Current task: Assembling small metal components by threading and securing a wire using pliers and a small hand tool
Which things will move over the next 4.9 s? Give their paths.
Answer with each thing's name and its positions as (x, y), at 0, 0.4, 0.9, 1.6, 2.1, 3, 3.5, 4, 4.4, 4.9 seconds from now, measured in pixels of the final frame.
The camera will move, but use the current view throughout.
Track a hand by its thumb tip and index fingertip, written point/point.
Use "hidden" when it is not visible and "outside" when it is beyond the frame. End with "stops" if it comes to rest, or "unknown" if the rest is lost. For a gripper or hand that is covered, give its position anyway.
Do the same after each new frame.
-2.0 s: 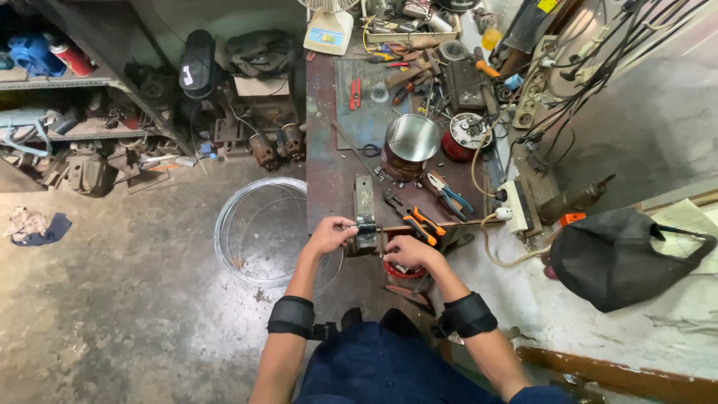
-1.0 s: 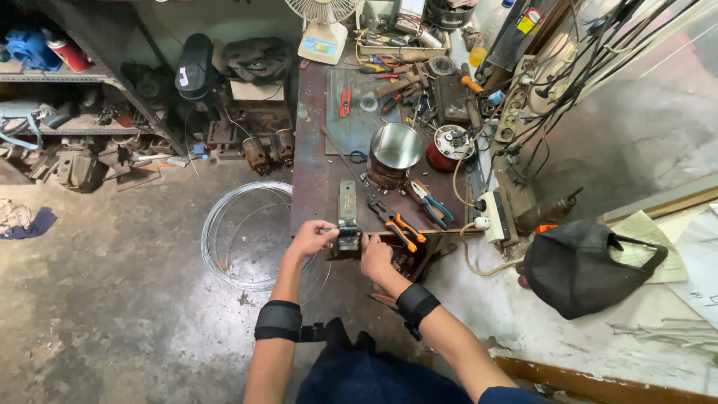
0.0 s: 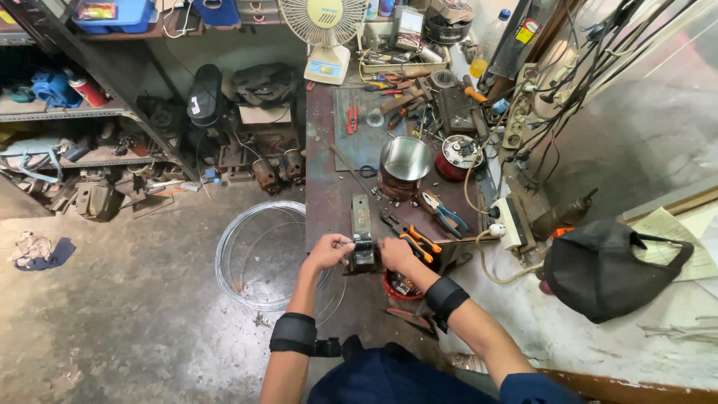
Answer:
orange and black cutting pliers: (411, 238) (411, 238) (411, 238) (411, 238) (411, 238) (406, 224) (396, 231) (396, 238) stops
length of thin wire: (343, 292) (344, 292) (349, 290) (346, 276) (320, 224) (320, 242) (321, 245) (323, 248) stops
metal winding crank rod: (378, 241) (380, 238) (384, 255) (389, 251) (393, 250) hidden hidden hidden hidden hidden
left hand: (353, 245)/(353, 245) (354, 247)/(352, 247) (351, 246)/(350, 248) (350, 207)/(346, 204) (395, 215)/(392, 213) (382, 207)/(383, 199) (380, 209)/(380, 202) stops
right hand: (380, 248)/(382, 244) (386, 229)/(381, 220) (383, 279)/(393, 271) (391, 276)/(396, 269) (400, 257)/(410, 248) (414, 246)/(411, 230) (397, 259)/(397, 256) (401, 254)/(398, 251) (401, 252)/(399, 251) (399, 247)/(399, 248)

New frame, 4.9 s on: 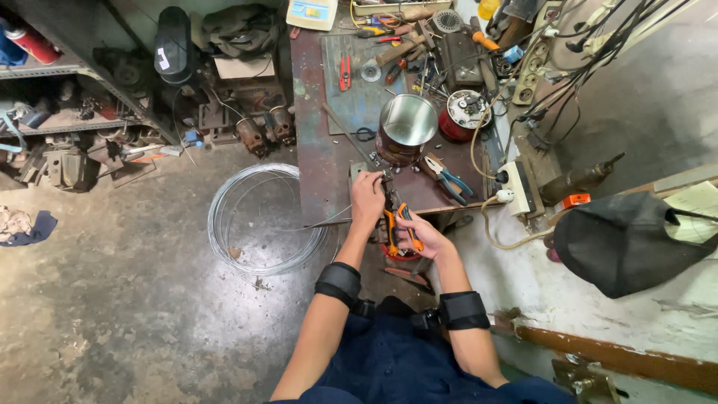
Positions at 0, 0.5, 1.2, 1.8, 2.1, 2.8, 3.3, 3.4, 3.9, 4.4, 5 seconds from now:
orange and black cutting pliers: (396, 213) (395, 206) (407, 198) stops
length of thin wire: (322, 222) (336, 228) (322, 229) (322, 225) (320, 224) (313, 206) (289, 196) (288, 192) (287, 185) (287, 162) (304, 149)
left hand: (378, 180)/(380, 173) (375, 178)/(377, 171) (376, 178)/(378, 171) (377, 179)/(379, 172) (379, 179)/(380, 171) (381, 181)/(383, 176) (346, 172)/(347, 169) (344, 173)/(348, 167) (346, 164)/(349, 162) (360, 166)/(348, 157) (383, 177)/(376, 156)
right hand: (397, 217)/(397, 217) (393, 224)/(389, 218) (409, 212)/(418, 199) (405, 210)/(423, 193) (404, 207)/(422, 192) (401, 207)/(421, 185) stops

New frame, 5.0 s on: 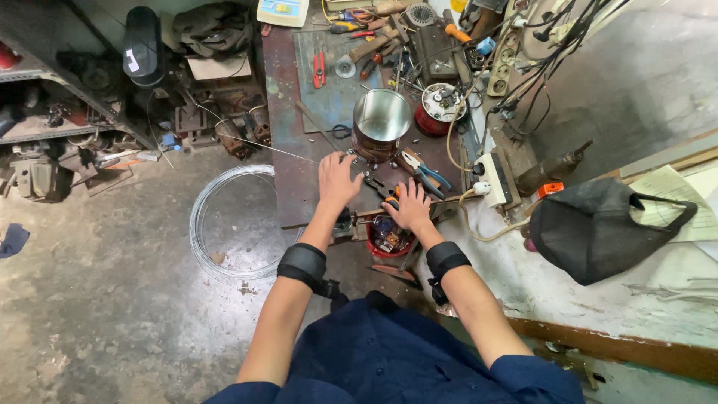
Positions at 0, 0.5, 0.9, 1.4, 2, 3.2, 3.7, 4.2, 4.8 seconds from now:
blue-handled combination pliers: (425, 173) (425, 173) (425, 173) (425, 173) (425, 173) (420, 171) (418, 169) (429, 176) (391, 180)
left hand: (362, 177)/(353, 156) (357, 188)/(353, 176) (356, 183)/(352, 174) (355, 181)/(352, 174) (367, 185)/(364, 174) (370, 184)/(365, 176) (370, 186)/(363, 177) (368, 187)/(364, 177) (360, 182)/(359, 170)
right hand: (383, 205)/(402, 181) (382, 206)/(400, 181) (371, 192)/(378, 174) (365, 174)/(365, 167) (372, 180)/(375, 167) (416, 183)/(430, 169) (418, 183)/(425, 172) (425, 185)/(430, 176) (384, 201)/(393, 188)

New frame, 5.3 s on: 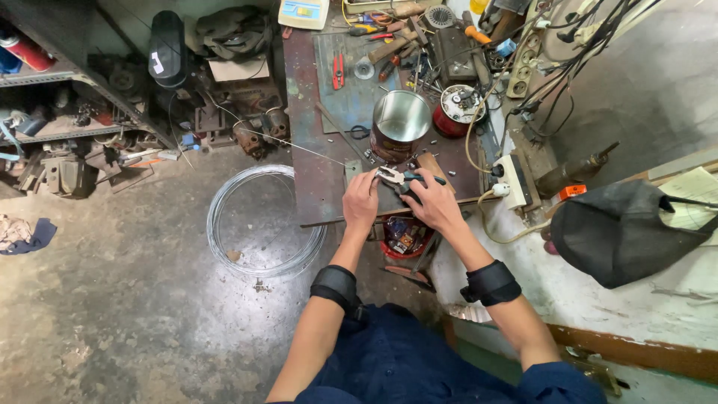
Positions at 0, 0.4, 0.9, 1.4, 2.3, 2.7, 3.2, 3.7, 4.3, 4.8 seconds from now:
right hand: (403, 198)/(414, 189) (405, 200)/(413, 188) (402, 198)/(411, 187) (405, 199)/(410, 185) (408, 196)/(412, 184) (399, 193)/(405, 182) (408, 199)/(410, 186) (415, 194)/(412, 184) (409, 192)/(412, 172) (413, 192)/(412, 165)

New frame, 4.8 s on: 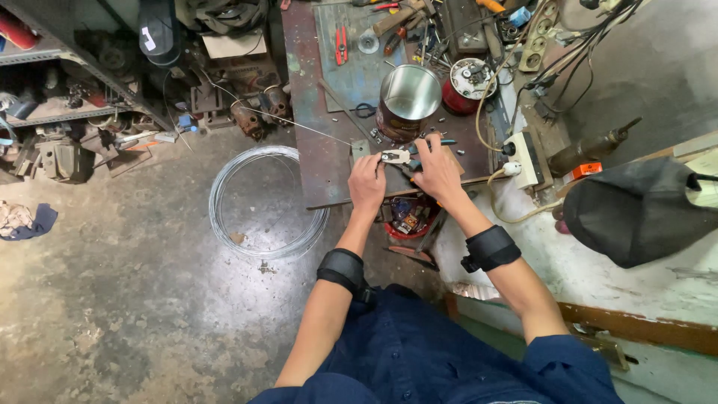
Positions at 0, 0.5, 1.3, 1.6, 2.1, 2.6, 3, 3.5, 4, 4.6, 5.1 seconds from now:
blue-handled combination pliers: (413, 154) (411, 154) (412, 156) (412, 155) (411, 156) (444, 158) (446, 153) (445, 153) (447, 152) (448, 153) (456, 160)
left hand: (382, 162)/(379, 154) (382, 162)/(380, 155) (383, 163)/(380, 155) (382, 163)/(379, 156) (381, 164)/(379, 155) (388, 162)/(382, 156) (390, 163)/(383, 157) (391, 163)/(384, 158) (389, 165)/(384, 161) (395, 170)/(387, 165) (397, 179)/(387, 171)
right hand: (418, 171)/(418, 142) (417, 168)/(416, 145) (413, 168)/(417, 148) (415, 163)/(417, 149) (416, 170)/(417, 145) (439, 171)/(456, 151) (432, 162)/(453, 155) (434, 170)/(460, 150) (435, 169)/(462, 150) (438, 169)/(464, 150) (411, 160)/(413, 153)

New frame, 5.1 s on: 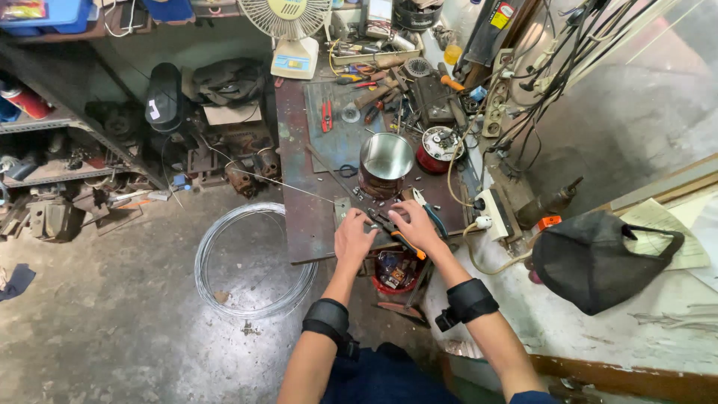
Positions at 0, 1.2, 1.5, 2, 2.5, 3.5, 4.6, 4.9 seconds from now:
left hand: (378, 231)/(369, 224) (370, 223)/(364, 215) (371, 223)/(365, 216) (369, 226)/(366, 218) (368, 226)/(353, 210) (366, 226)/(351, 200) stops
right hand: (391, 214)/(393, 207) (397, 172)/(409, 158) (396, 204)/(410, 188) (387, 237)/(398, 212) stops

